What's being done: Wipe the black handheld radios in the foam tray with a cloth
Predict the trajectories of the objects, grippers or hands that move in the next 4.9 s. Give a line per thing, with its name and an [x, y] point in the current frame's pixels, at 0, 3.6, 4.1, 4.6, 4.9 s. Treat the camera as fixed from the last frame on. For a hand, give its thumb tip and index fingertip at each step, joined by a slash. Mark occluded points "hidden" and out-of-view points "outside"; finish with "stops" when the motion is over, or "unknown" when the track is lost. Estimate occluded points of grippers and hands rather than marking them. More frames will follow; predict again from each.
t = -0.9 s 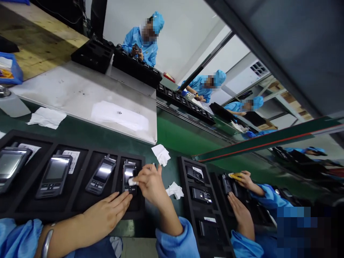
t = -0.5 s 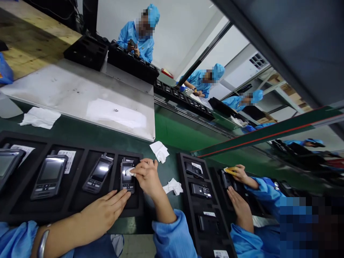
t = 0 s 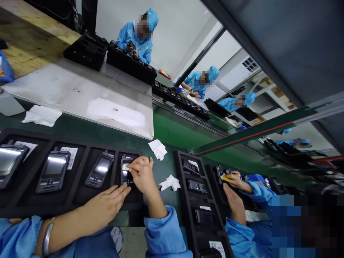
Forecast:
black handheld radio: [9, 166] [26, 166] [26, 184] [21, 168] [3, 155]
left hand: [121, 209]/[127, 197] [23, 180]/[4, 137] [4, 197]/[13, 160] outside outside

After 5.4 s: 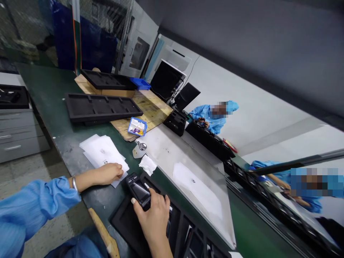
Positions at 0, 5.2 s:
white translucent sleeve bag: [106, 157] [145, 197]
left hand: [118, 178]/[118, 180] [157, 198]/[155, 172]
right hand: [136, 197]/[149, 189] outside

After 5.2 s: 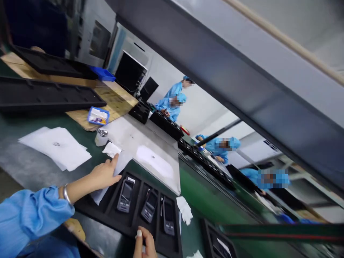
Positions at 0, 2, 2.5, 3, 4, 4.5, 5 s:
black handheld radio: [126, 195] hidden hidden [111, 191] [96, 182] [94, 188] [98, 185]
white translucent sleeve bag: [58, 147] [56, 151] [59, 149] [59, 148] [60, 166] [61, 171] [73, 175]
left hand: [118, 173]/[116, 153] [81, 157]/[82, 159] [73, 157]/[76, 159] [76, 159]/[74, 163] [79, 171]/[80, 176] [84, 177]/[84, 181] [84, 186]/[95, 164]

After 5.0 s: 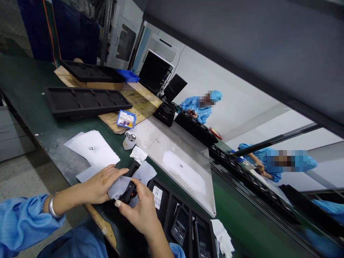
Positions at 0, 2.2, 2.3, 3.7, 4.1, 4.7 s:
black handheld radio: [180, 224] [180, 224] [180, 224] hidden hidden [138, 201]
white translucent sleeve bag: [107, 182] [149, 189] [158, 199] stops
left hand: [115, 192]/[127, 172] [168, 187]/[162, 161] [175, 196]/[169, 169] outside [129, 192]/[132, 192] [108, 161]/[107, 164]
right hand: [118, 201]/[128, 179] outside outside unknown

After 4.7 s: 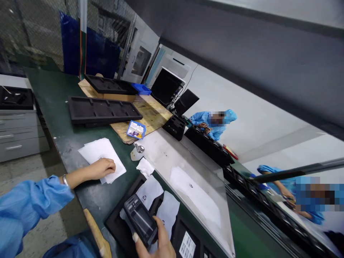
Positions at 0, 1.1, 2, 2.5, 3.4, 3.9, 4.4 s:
black handheld radio: [141, 219] [123, 197] [127, 206] [122, 196] [111, 186] hidden hidden
white translucent sleeve bag: [104, 158] [106, 162] [103, 186] [115, 197] [106, 187] [140, 210] [179, 236]
left hand: [115, 170]/[113, 173] [114, 177]/[113, 182] [120, 200]/[118, 207] [119, 202]/[131, 181] [120, 192]/[122, 169] unknown
right hand: [140, 230]/[154, 217] [119, 205]/[132, 192] [119, 209]/[132, 191] [119, 209]/[135, 182] [130, 186]/[130, 186] unknown

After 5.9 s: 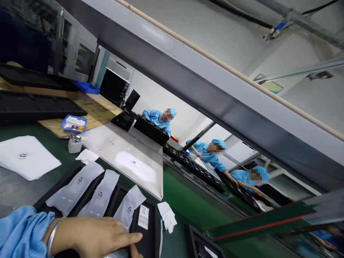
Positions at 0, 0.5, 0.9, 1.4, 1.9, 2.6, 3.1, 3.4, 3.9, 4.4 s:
black handheld radio: hidden hidden hidden [71, 188] [60, 199] [66, 193] [52, 204] [56, 202] [64, 196] [64, 194]
white translucent sleeve bag: [27, 156] [27, 156] [27, 158] [25, 158] [24, 160] [14, 174] [13, 178] [20, 178] [23, 173] [21, 180]
left hand: outside/[141, 235] [56, 166]/[60, 172] [50, 167]/[45, 169] [48, 167]/[48, 173] [44, 169]/[44, 175] [38, 172]/[36, 179] [38, 177]/[38, 183] [39, 179]/[37, 185] [34, 185]/[42, 180] [43, 191]/[57, 164]

